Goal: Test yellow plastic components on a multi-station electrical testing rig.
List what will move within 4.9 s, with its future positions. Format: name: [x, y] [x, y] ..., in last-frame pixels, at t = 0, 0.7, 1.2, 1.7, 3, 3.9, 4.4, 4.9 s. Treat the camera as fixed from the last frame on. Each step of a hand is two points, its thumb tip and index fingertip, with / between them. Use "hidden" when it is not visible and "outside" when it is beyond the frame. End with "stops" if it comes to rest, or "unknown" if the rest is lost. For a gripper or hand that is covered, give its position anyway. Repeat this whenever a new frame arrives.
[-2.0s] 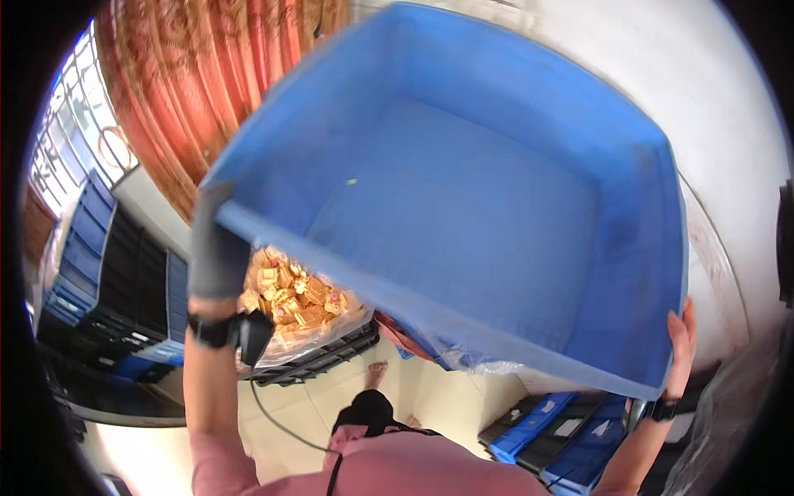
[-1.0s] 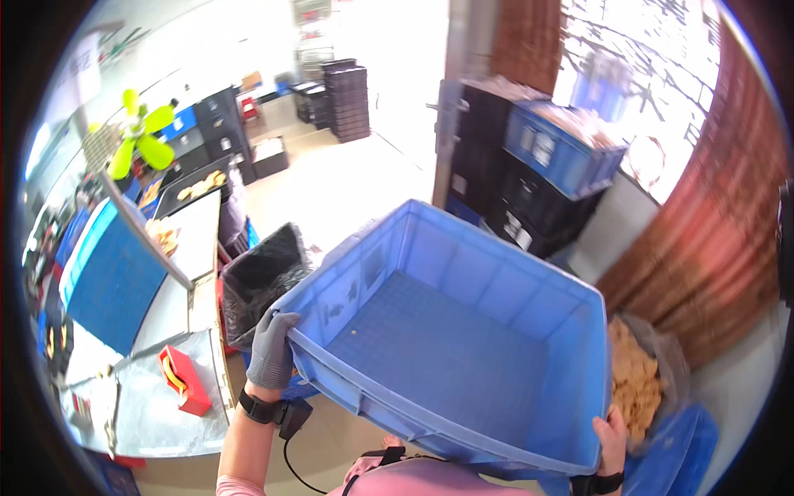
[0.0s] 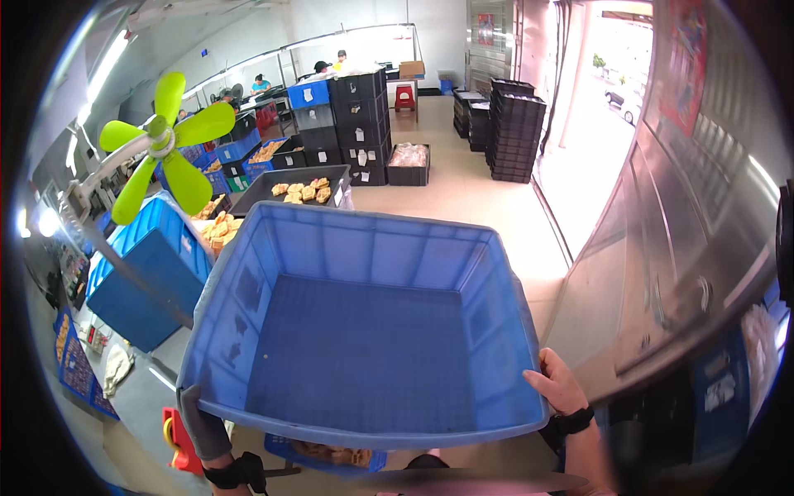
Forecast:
empty light blue plastic bin: [366, 332] [432, 177] [408, 129] [376, 106] [262, 143] [215, 164] [191, 187] [197, 196]
left hand: [191, 389]/[198, 374] [326, 223]/[325, 220] [362, 155]/[358, 155] [345, 124]/[344, 125] [243, 153]/[239, 157] [206, 177]/[203, 186] [202, 188]/[201, 200] [197, 209]/[197, 218]
right hand: [526, 373]/[531, 367] [542, 199]/[545, 200] [511, 140]/[512, 145] [449, 107]/[450, 110] [294, 125]/[295, 128] [233, 144]/[234, 147] [208, 184]/[211, 188] [219, 176]/[214, 178]

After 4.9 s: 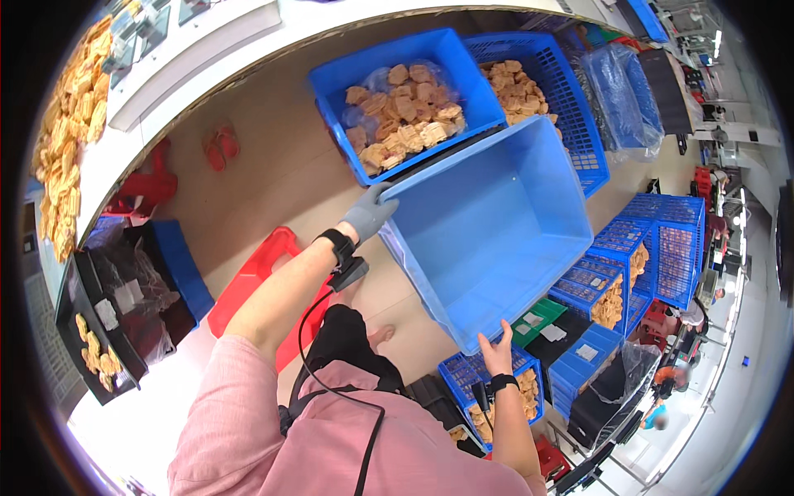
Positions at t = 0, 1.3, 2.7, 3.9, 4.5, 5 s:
empty light blue plastic bin: [486, 236] [495, 234] [493, 225] [482, 188] stops
red plastic stool: [268, 295] [268, 295] [261, 305] [247, 246] [300, 274] [293, 291]
left hand: [397, 204]/[390, 187] [405, 214]/[396, 190] [291, 250]/[283, 244] [131, 188]/[121, 156] [112, 187]/[108, 157] [108, 164]/[106, 140]
right hand: [480, 336]/[501, 319] [479, 332]/[493, 318] [474, 317]/[485, 303] [319, 253]/[327, 255] [274, 288]/[280, 289] [254, 287]/[263, 296]

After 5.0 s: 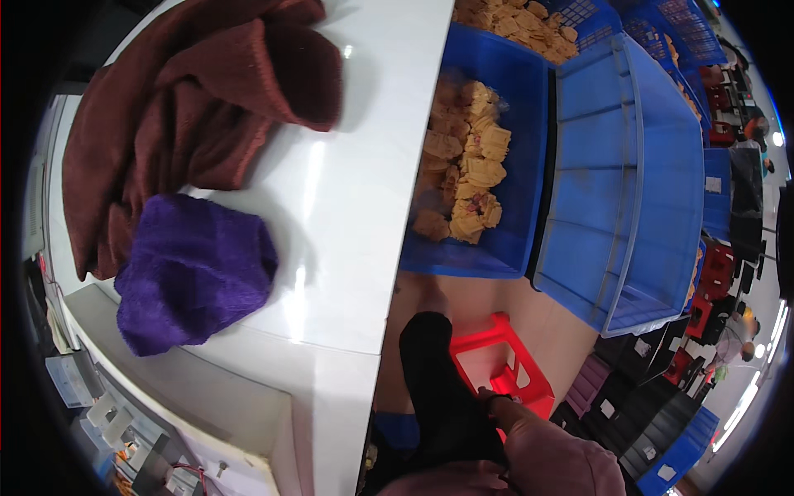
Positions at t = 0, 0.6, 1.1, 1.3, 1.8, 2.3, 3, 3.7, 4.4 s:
red plastic stool: [502, 374] [482, 328] hidden hidden hidden [377, 416] stops
right hand: [470, 400]/[478, 394] [444, 317]/[447, 302] [414, 257]/[396, 245] [393, 382]/[382, 369] outside outside outside outside outside

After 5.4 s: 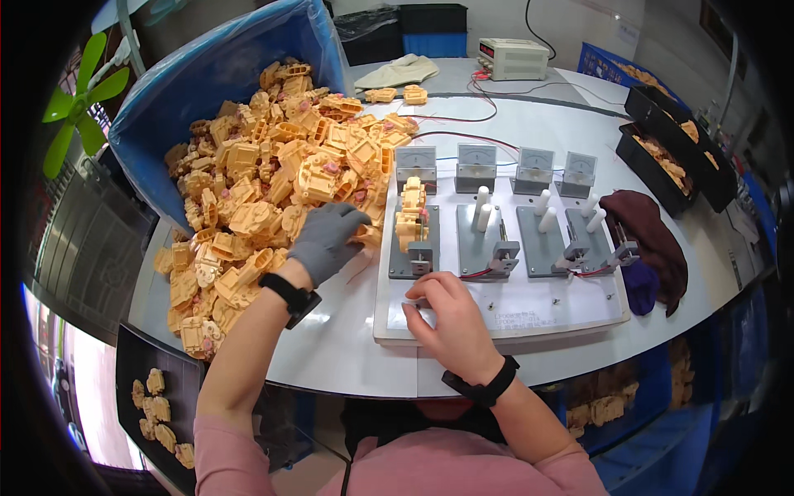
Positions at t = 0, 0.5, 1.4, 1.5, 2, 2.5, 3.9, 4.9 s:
yellow plastic gearbox component: [367, 234] [368, 320] [404, 292] [405, 289] [403, 274] [409, 248] [486, 213] [486, 213]
left hand: [358, 248]/[365, 223] [348, 312]/[349, 278] [334, 271]/[384, 267] [336, 264]/[392, 267] [343, 257]/[408, 262] [356, 243]/[416, 248] [296, 292]/[287, 252] [321, 326]/[313, 293]
right hand: [410, 312]/[414, 299] [392, 365]/[396, 301] [493, 300]/[501, 278] [489, 304]/[494, 283] [499, 281]/[511, 256] [496, 289]/[504, 253] [489, 290]/[492, 286] [499, 296]/[505, 294]

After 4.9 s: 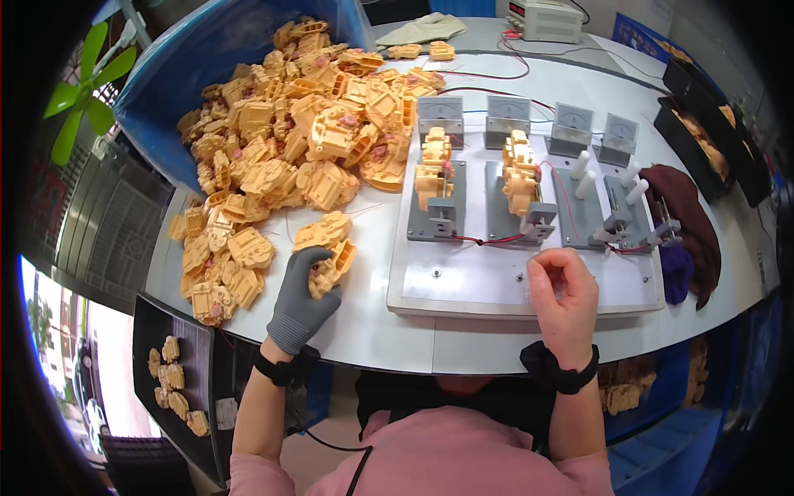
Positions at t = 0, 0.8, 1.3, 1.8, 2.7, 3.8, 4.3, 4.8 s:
yellow plastic gearbox component: [331, 268] [302, 276] [342, 282] [386, 264] [590, 164] [589, 181] stops
left hand: [334, 291]/[327, 256] [316, 310]/[301, 262] [351, 311]/[315, 260] [363, 288]/[363, 237] [561, 180]/[597, 174] [359, 370]/[352, 340] [372, 313]/[370, 278] [423, 291]/[421, 271]
right hand: [529, 267]/[535, 265] [538, 264]/[541, 266] [563, 250]/[565, 248] [617, 249]/[626, 231] [589, 255]/[599, 242] [635, 235]/[612, 251] [629, 245]/[611, 256] [592, 284]/[593, 275]

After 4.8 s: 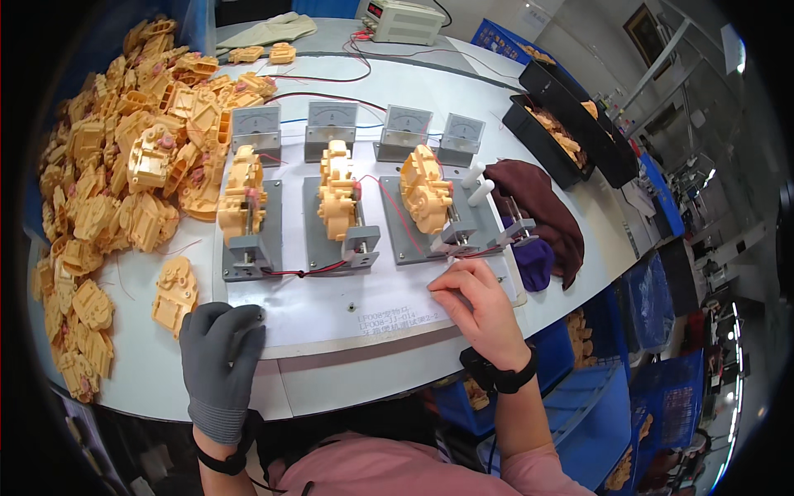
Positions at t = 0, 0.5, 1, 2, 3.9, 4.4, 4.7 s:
left hand: [257, 334]/[249, 313] [256, 326]/[252, 313] [264, 322]/[259, 310] [265, 321]/[259, 309] [245, 308]/[236, 295] stops
right hand: [440, 294]/[439, 285] [439, 293]/[441, 284] [435, 295]/[436, 282] [370, 313]/[369, 301] [385, 293]/[377, 289] [348, 303]/[352, 297] [342, 302]/[348, 303]

